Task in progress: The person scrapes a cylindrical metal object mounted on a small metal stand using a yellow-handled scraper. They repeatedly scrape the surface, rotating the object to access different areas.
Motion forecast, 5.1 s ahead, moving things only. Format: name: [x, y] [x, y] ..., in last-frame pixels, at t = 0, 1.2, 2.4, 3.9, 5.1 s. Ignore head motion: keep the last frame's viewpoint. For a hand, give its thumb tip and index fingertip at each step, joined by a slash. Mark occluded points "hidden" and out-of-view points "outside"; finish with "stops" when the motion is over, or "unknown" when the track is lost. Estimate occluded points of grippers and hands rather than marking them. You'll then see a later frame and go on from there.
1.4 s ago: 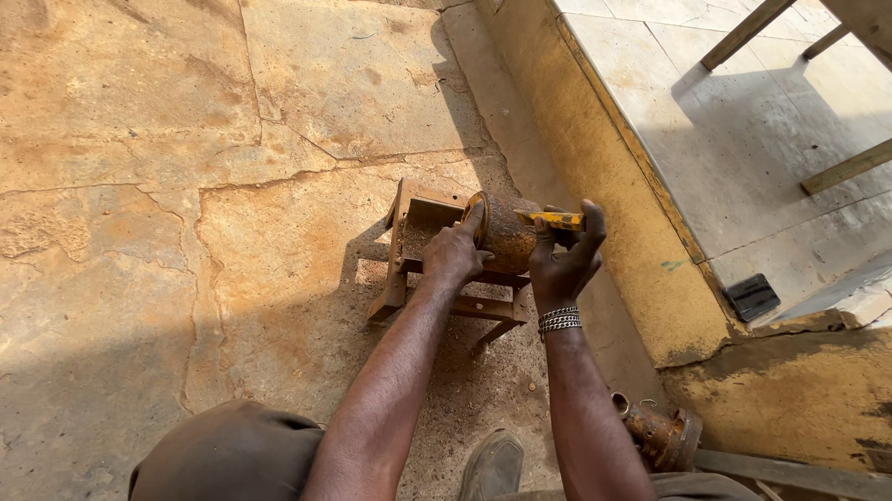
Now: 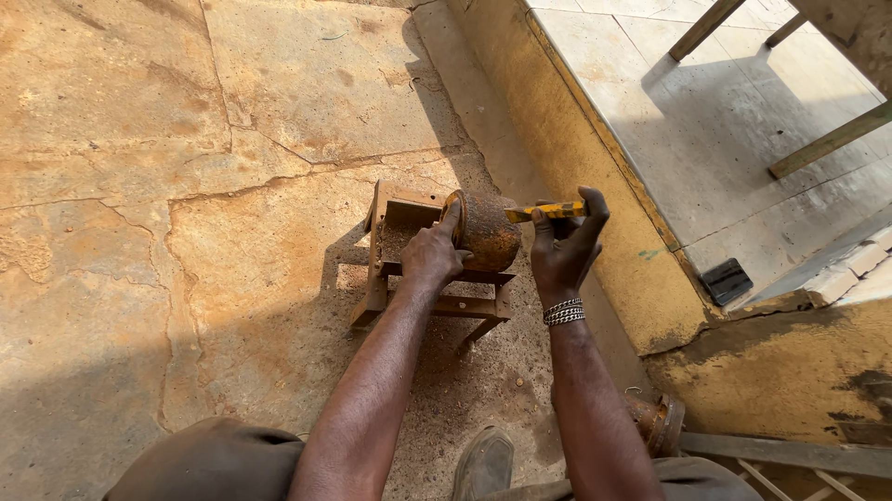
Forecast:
right hand: [536, 205]/[574, 188] [538, 214]/[581, 200] [528, 208]/[556, 191] [549, 217]/[577, 205] [538, 216]/[566, 198]

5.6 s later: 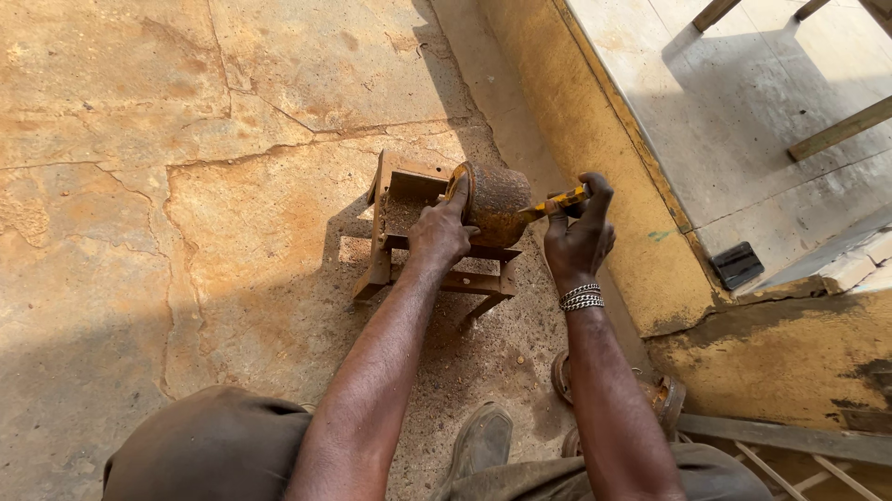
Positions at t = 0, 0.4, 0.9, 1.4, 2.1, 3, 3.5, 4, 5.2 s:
yellow-handled scraper: [556, 203] [564, 208] [551, 221] [616, 312] [557, 250] [693, 249] [560, 181] [533, 184] [553, 172]
rusty metal cylinder: [495, 206] [495, 210] [490, 212] [474, 210] [468, 221] stops
left hand: [466, 237]/[460, 176] [467, 238]/[460, 179] [477, 239]/[458, 183] [461, 203]/[438, 169] [443, 199]/[423, 172] [581, 364]/[564, 353] [453, 396]/[454, 321] [440, 405]/[442, 343] [440, 399]/[455, 344]
right hand: [554, 206]/[587, 190] [566, 197]/[596, 192] [545, 223]/[573, 187] [602, 323]/[620, 298] [545, 254]/[560, 235] [685, 238]/[715, 231] [560, 177]/[582, 152] [533, 179]/[549, 160] [541, 172]/[568, 151]

